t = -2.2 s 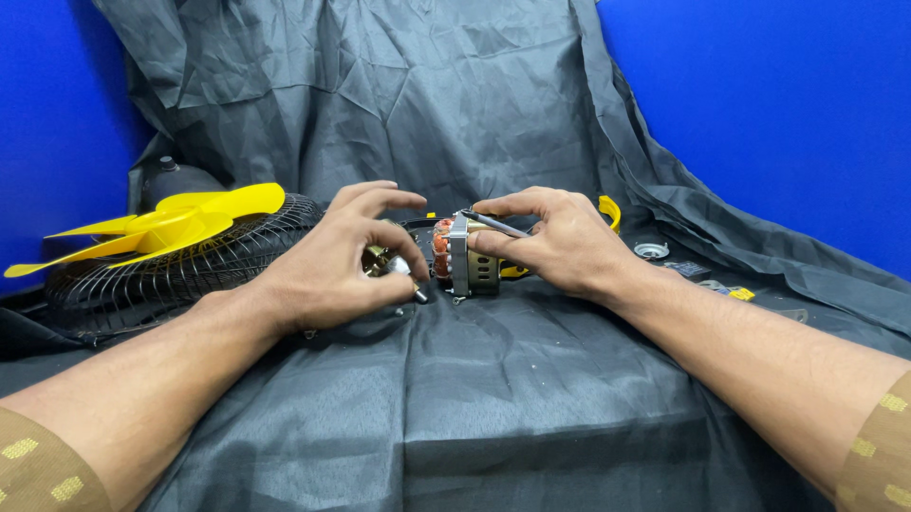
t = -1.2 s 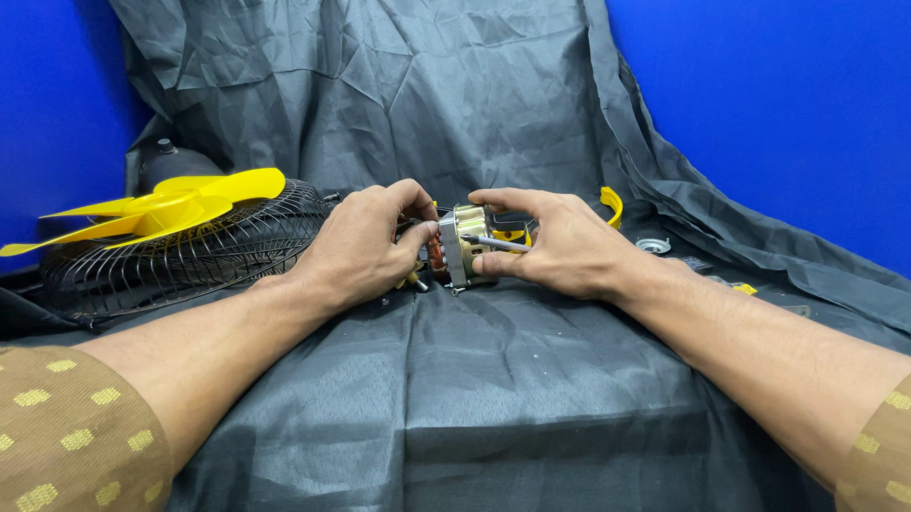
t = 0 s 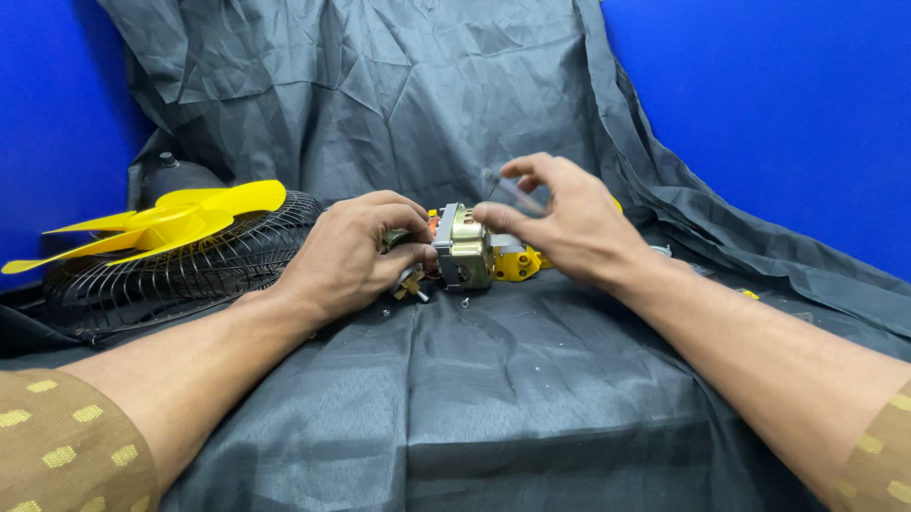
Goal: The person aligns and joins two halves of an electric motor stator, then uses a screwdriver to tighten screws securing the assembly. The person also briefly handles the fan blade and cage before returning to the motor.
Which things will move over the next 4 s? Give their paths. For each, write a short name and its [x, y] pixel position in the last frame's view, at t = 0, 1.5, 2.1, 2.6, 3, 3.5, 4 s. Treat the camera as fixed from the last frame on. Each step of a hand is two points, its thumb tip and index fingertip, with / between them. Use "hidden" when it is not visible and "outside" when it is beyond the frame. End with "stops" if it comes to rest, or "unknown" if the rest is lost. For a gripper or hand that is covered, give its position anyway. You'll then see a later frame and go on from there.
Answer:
black-handled screwdriver: [535, 206] [573, 250] [578, 273] [578, 274] [579, 275] [572, 246] [568, 235]
left hand: [428, 255]/[424, 240] [412, 231]/[420, 222] [425, 232]/[431, 220] [427, 229]/[430, 220] [423, 229]/[427, 222] [419, 227]/[421, 221] [417, 228]/[419, 221]
right hand: [479, 213]/[512, 166] [567, 236]/[557, 255] [566, 259]/[581, 299] [569, 260]/[584, 304] [568, 258]/[582, 306] [566, 241]/[609, 293] [565, 256]/[583, 248]

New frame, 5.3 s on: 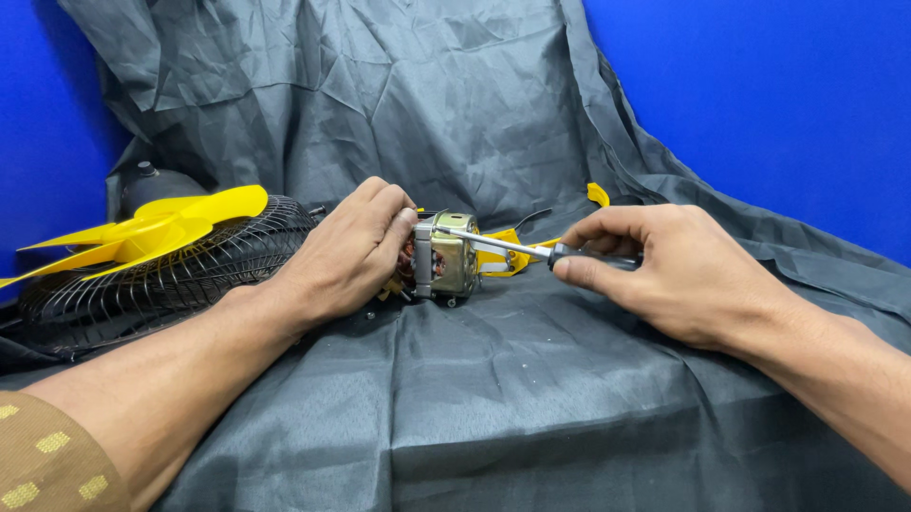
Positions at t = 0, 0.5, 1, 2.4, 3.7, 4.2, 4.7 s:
black-handled screwdriver: [558, 256] [555, 259] [559, 251] [553, 247] [555, 233] [557, 240] [558, 242]
left hand: [410, 215]/[406, 220] [407, 234]/[404, 220] [408, 233]/[406, 215] [404, 224]/[405, 215] stops
right hand: [558, 277]/[563, 249] [553, 285]/[561, 250] [559, 270]/[562, 249] [558, 254]/[556, 249] [554, 231]/[571, 250] [554, 203]/[584, 264] [553, 221]/[577, 271]

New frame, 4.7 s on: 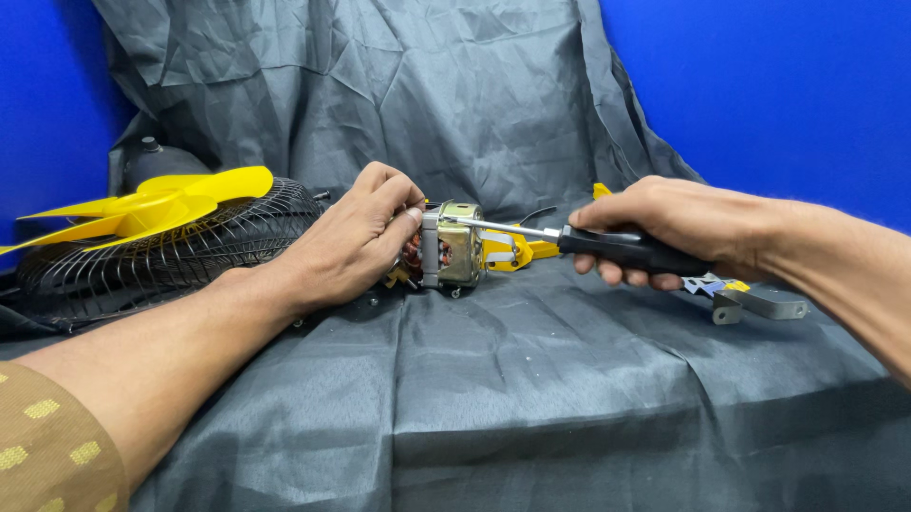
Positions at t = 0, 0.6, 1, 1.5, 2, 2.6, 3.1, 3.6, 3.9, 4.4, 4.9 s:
right hand: [571, 217]/[592, 269] [568, 248]/[588, 265] [567, 225]/[589, 267] [579, 227]/[593, 254] [577, 240]/[578, 246] [564, 222]/[586, 247] [561, 213]/[578, 248] [564, 207]/[591, 255] [569, 224]/[597, 253] [571, 221]/[601, 262] [563, 220]/[586, 248]

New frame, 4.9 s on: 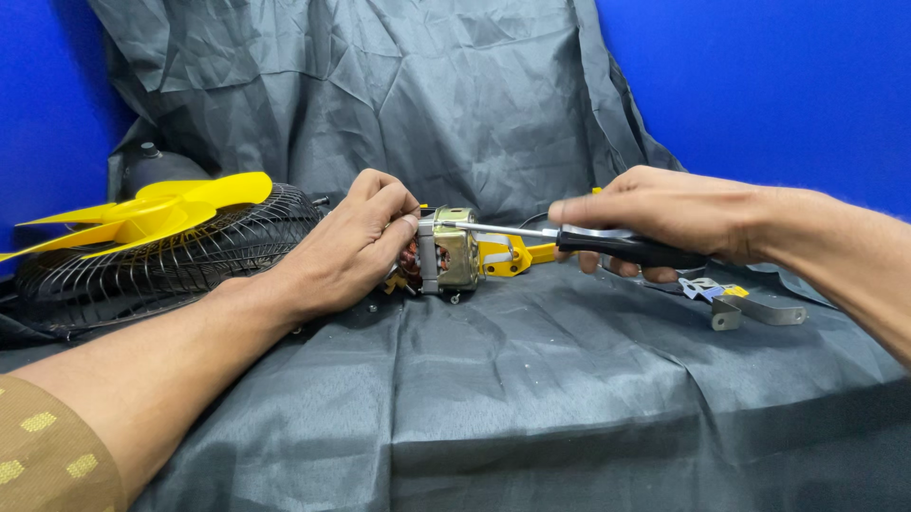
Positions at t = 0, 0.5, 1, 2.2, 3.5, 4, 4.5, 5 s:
black-handled screwdriver: [571, 238] [562, 231] [572, 224] [575, 212] [571, 209] [562, 207] stops
left hand: [411, 220]/[411, 221] [411, 220]/[411, 217] [412, 215]/[414, 212] [414, 252]/[404, 232] [418, 239]/[413, 229] [412, 229]/[407, 223] stops
right hand: [561, 228]/[585, 256] [540, 249]/[546, 244] [556, 230]/[565, 230] [590, 213]/[583, 219] [575, 197]/[594, 216] [563, 196]/[596, 223] [563, 191]/[582, 219] [564, 203]/[576, 211]

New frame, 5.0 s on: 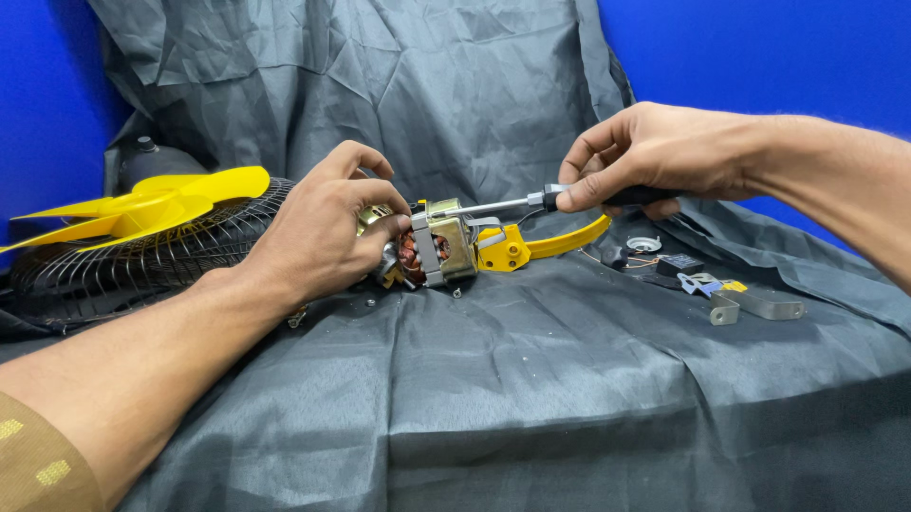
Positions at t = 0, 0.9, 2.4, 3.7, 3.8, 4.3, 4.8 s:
left hand: [402, 223]/[402, 217] [404, 224]/[406, 216] [405, 222]/[402, 216] [401, 223]/[403, 208] [401, 222]/[403, 207] [399, 236]/[387, 232] [398, 262]/[390, 248]
right hand: [562, 196]/[574, 205] [554, 180]/[577, 220] [562, 192]/[581, 225] [537, 205]/[566, 219] [541, 220]/[562, 214] [550, 232]/[566, 209] [538, 225]/[557, 205]

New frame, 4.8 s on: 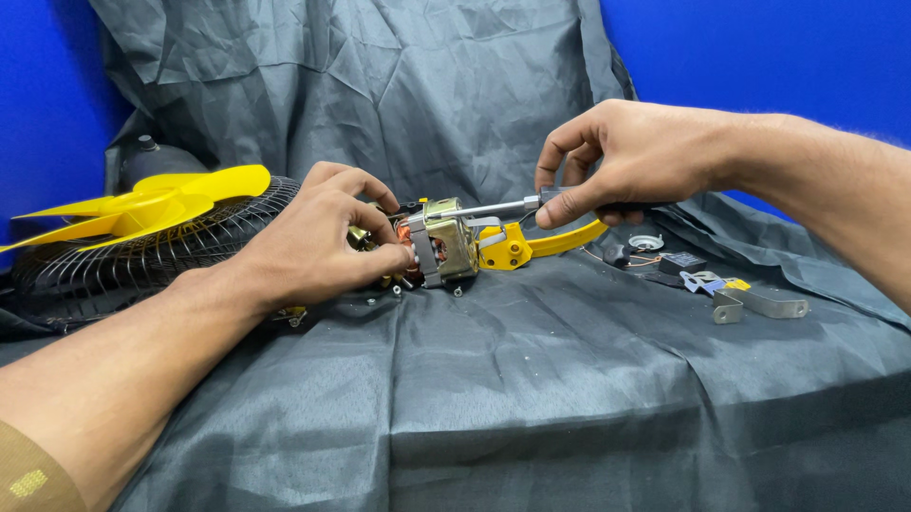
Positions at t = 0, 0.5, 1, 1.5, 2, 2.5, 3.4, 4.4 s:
black-handled screwdriver: [552, 201] [553, 203] [549, 207] [479, 219] [488, 223] [492, 204] [494, 221] [569, 223]
left hand: [396, 265]/[388, 251] [398, 235]/[396, 224] [397, 223]/[394, 220] [400, 214]/[393, 216] [403, 206]/[397, 204] [397, 207]/[395, 212] [400, 248]/[399, 223] [401, 239]/[405, 217]
right hand: [535, 227]/[555, 206] [540, 228]/[557, 207] [517, 225]/[534, 186] [442, 273]/[447, 201] [447, 288]/[452, 208] [438, 227]/[464, 236] [434, 223]/[473, 238] [559, 209]/[590, 252]

